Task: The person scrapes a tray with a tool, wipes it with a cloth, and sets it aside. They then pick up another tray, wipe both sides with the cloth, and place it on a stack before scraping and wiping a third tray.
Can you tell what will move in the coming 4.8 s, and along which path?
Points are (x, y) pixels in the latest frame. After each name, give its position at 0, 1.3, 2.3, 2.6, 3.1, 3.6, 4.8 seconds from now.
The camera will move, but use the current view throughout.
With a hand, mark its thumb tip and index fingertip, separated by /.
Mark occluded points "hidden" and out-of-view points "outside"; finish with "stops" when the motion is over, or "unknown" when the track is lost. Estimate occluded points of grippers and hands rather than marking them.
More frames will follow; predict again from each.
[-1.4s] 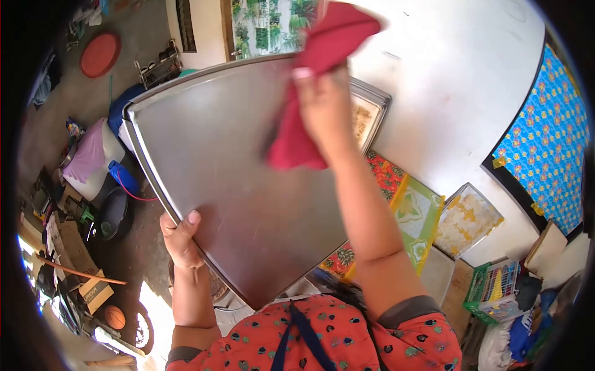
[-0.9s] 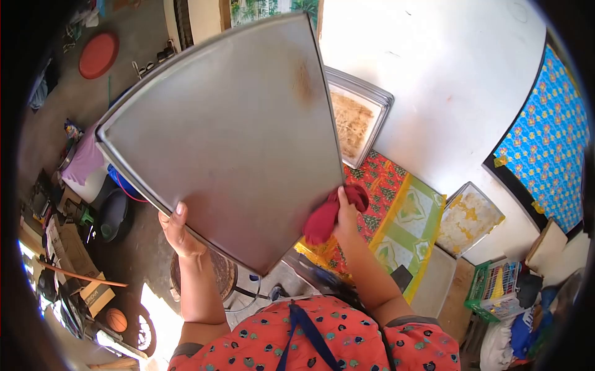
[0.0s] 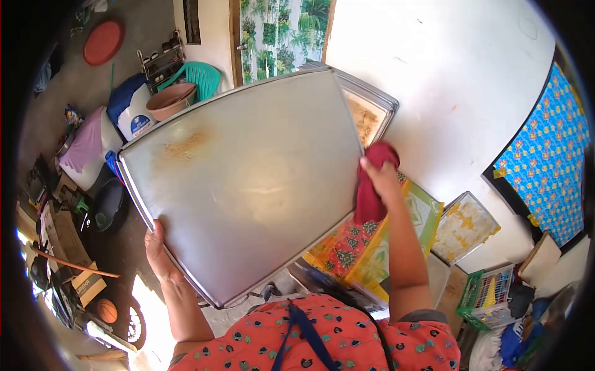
metal baking tray with rust spot: (246, 185) (264, 143) (337, 199) (331, 123) (335, 111) (335, 117) (335, 121)
dark red cloth: (374, 184) (370, 194) (423, 226) (387, 167) (374, 146) (362, 161) (435, 223)
left hand: (157, 221)/(165, 213) (186, 209)/(184, 188) (252, 171)/(252, 174) (269, 105)/(271, 103) (297, 96)/(291, 89) (291, 98)/(287, 96) (319, 257)/(319, 250)
right hand: (363, 161)/(378, 161) (372, 183)/(371, 177) (416, 208)/(419, 198) (389, 150)/(394, 150) (380, 136)/(384, 139) (375, 153)/(374, 151) (436, 210)/(436, 222)

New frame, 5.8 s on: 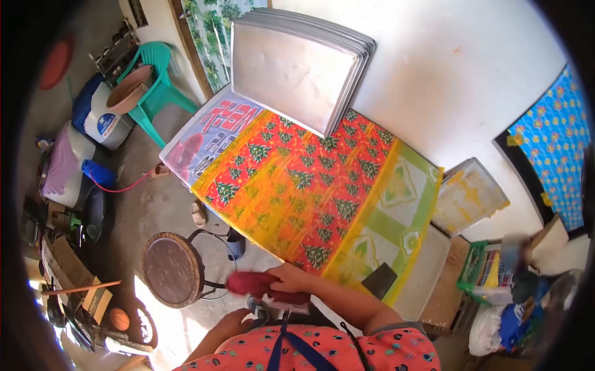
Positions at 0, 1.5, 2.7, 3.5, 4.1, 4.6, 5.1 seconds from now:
dark red cloth: (262, 286) (316, 243) (271, 139) (228, 136) (219, 195) (380, 175) (425, 219)
left hand: (252, 322)/(251, 312) (216, 325)/(214, 317) (239, 329)/(237, 328) (213, 304)/(212, 300) (209, 279)/(209, 274) (222, 291)/(219, 284) (331, 283)/(340, 267)
right hand: (274, 288)/(269, 279) (300, 265)/(306, 263) (244, 134)/(254, 123) (207, 134)/(221, 123) (203, 198)/(199, 180) (379, 173)/(382, 163) (425, 214)/(436, 207)

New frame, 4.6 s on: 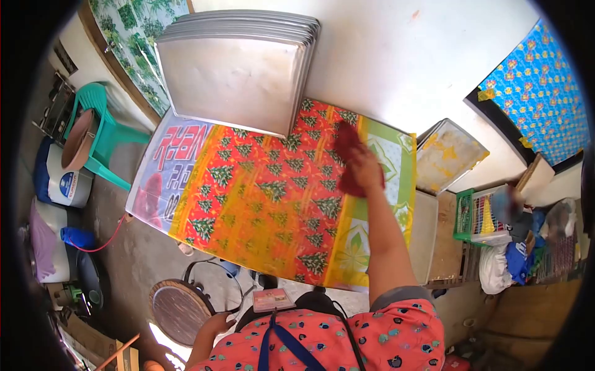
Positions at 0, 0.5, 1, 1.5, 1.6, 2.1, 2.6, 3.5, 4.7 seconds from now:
dark red cloth: (353, 160) (409, 190) (408, 188) (352, 330) (370, 311) (344, 324) (372, 273) (368, 272) (368, 282)
dark square scraper: (382, 265) (382, 265) (379, 276) (276, 323) (263, 328) (281, 310) (384, 209) (390, 208) (390, 208)
metal baking tray with crumbs: (423, 237) (423, 237) (423, 237) (423, 237) (423, 237) (423, 237) (423, 237) (404, 236) (454, 255)
left hand: (237, 322)/(231, 315) (338, 287)/(342, 271) (379, 273)/(383, 257) (278, 335)/(279, 334) (261, 339)/(261, 338) (272, 316)/(263, 318) (377, 208)/(372, 211) (377, 287)/(381, 265) (368, 288)/(374, 271)
right hand: (352, 160)/(353, 150) (409, 186)/(418, 177) (408, 193)/(414, 181) (357, 333)/(351, 324) (376, 310)/(373, 299) (353, 330)/(342, 322) (424, 269)/(426, 267) (414, 279)/(414, 285) (480, 291)/(472, 293)

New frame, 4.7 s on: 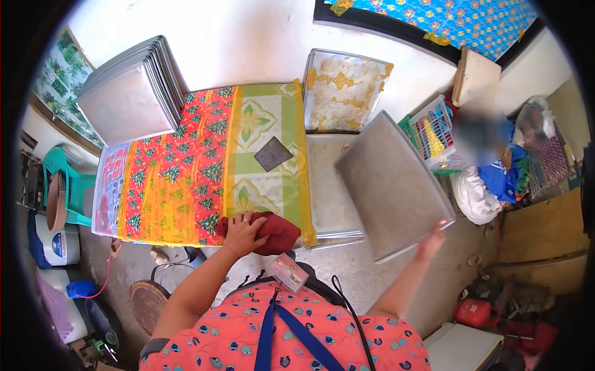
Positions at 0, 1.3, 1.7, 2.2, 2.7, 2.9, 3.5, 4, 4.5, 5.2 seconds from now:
dark red cloth: (265, 233) (195, 318) (195, 317) (185, 300) (169, 246) (212, 239) (270, 215) (260, 210) stops
dark square scraper: (272, 154) (272, 154) (272, 154) (272, 154) (272, 154) (272, 154) (272, 154) (271, 153) (204, 203) (220, 248)
metal baking tray with crumbs: (392, 185) (392, 245) (231, 178) (194, 194) (187, 194) stops
left hand: (266, 239)/(264, 219) (195, 324)/(187, 310) (195, 323)/(187, 311) (185, 310)/(174, 297) (170, 257)/(186, 247) (183, 273)/(200, 256) (219, 260)/(211, 237) (213, 303)/(213, 302) (176, 261)/(176, 250) (209, 259)/(204, 245)
right hand: (439, 219)/(432, 225) (564, 264)/(549, 236) (314, 135)/(304, 137) (231, 144)/(238, 138) (165, 273)/(166, 245) (208, 245)/(223, 228) (271, 180)/(288, 163) (276, 162)/(293, 149) (208, 196)/(211, 182) (231, 257)/(221, 242)

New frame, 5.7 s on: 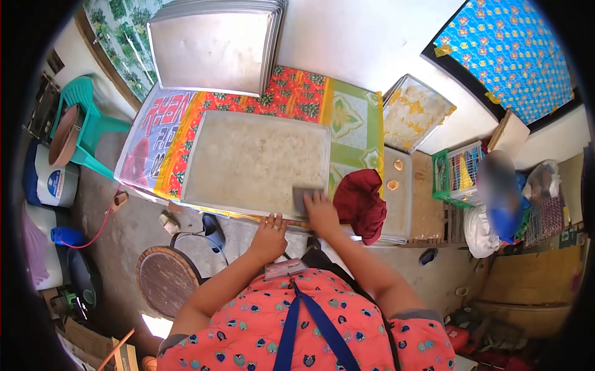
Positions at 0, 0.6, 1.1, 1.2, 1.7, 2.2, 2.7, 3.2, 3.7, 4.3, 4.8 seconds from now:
dark square scraper: (307, 200) (312, 163) (302, 189) (297, 181) (305, 170) (305, 196) (299, 163) (302, 150) (270, 171) (277, 155) (260, 142)
metal baking tray with crumbs: (258, 163) (258, 163) (258, 163) (258, 163) (258, 163) (258, 166) (266, 172) (265, 174) (263, 172) (261, 173) (258, 170)
left hand: (282, 239)/(283, 221) (284, 238)/(285, 219) (283, 239)/(287, 221) (284, 240)/(288, 222) (284, 241)/(287, 222) (291, 238)/(292, 217) (257, 237)/(255, 219) (253, 239)/(254, 220) stops
right hand: (311, 209)/(308, 195) (316, 173)/(311, 160) (307, 188)/(302, 174) (303, 189)/(296, 174) (306, 178)/(303, 165) (311, 200)/(306, 186) (300, 174)/(296, 159) (297, 164)/(298, 152) (271, 184)/(271, 168) (274, 163)/(277, 150) (252, 156)/(256, 146)

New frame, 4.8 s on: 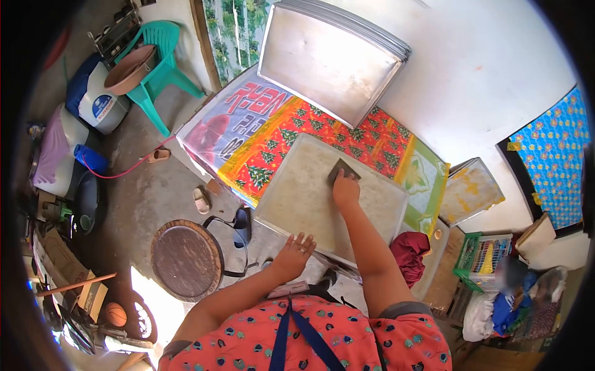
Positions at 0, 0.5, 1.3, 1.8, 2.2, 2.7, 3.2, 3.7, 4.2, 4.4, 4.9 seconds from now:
dark square scraper: (343, 173) (305, 191) (368, 189) (365, 181) (397, 205) (393, 215) (338, 191) (293, 193) (293, 186) (354, 197) (350, 239)
left hand: (301, 260)/(313, 243) (303, 259)/(312, 242) (303, 259)/(312, 243) (303, 257)/(312, 241) (301, 256)/(311, 240) (260, 229)/(251, 208) (252, 209)/(256, 206) (246, 204)/(252, 207) (244, 201)/(250, 202) (244, 198)/(251, 201) (302, 244)/(306, 244)
right hand: (331, 183)/(337, 174) (302, 199)/(309, 185) (352, 180)/(353, 184) (357, 180)/(357, 183) (389, 203)/(389, 206) (396, 215)/(398, 208) (340, 191)/(344, 187) (295, 194)/(301, 188) (297, 186)/(302, 181) (354, 198)/(357, 194) (357, 238)/(360, 232)

